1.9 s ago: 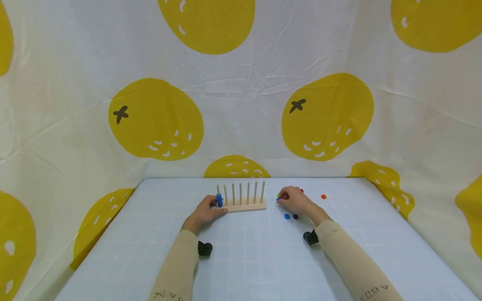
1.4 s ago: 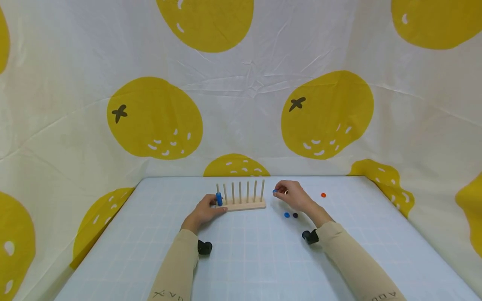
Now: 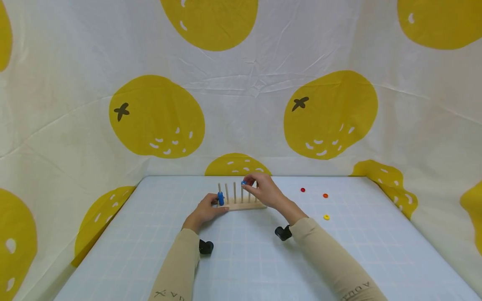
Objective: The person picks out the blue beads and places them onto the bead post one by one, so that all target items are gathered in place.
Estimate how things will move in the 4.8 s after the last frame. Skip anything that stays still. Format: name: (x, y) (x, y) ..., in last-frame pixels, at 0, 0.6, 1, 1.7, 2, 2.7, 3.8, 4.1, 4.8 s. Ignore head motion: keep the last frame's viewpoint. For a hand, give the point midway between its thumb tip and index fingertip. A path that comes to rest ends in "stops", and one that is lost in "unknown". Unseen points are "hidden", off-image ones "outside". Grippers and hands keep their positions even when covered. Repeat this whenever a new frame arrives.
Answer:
blue bead: (243, 183) (232, 182) (224, 181) (219, 183) (220, 191) stops
right hand: (241, 186) (230, 184) (223, 183) (217, 185) (217, 189) (221, 186) (280, 191) (286, 199) (290, 214)

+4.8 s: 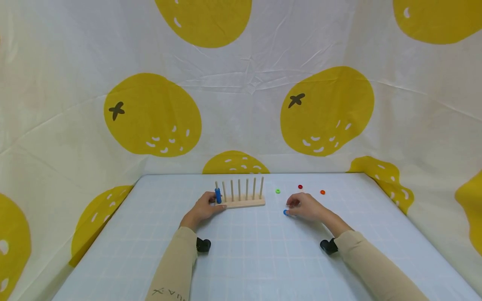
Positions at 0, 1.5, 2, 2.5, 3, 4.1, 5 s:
blue bead: (285, 212) (287, 195) (282, 188) (267, 185) (247, 184) (219, 177) (216, 188)
right hand: (287, 211) (287, 197) (282, 192) (266, 189) (245, 188) (216, 181) (217, 184)

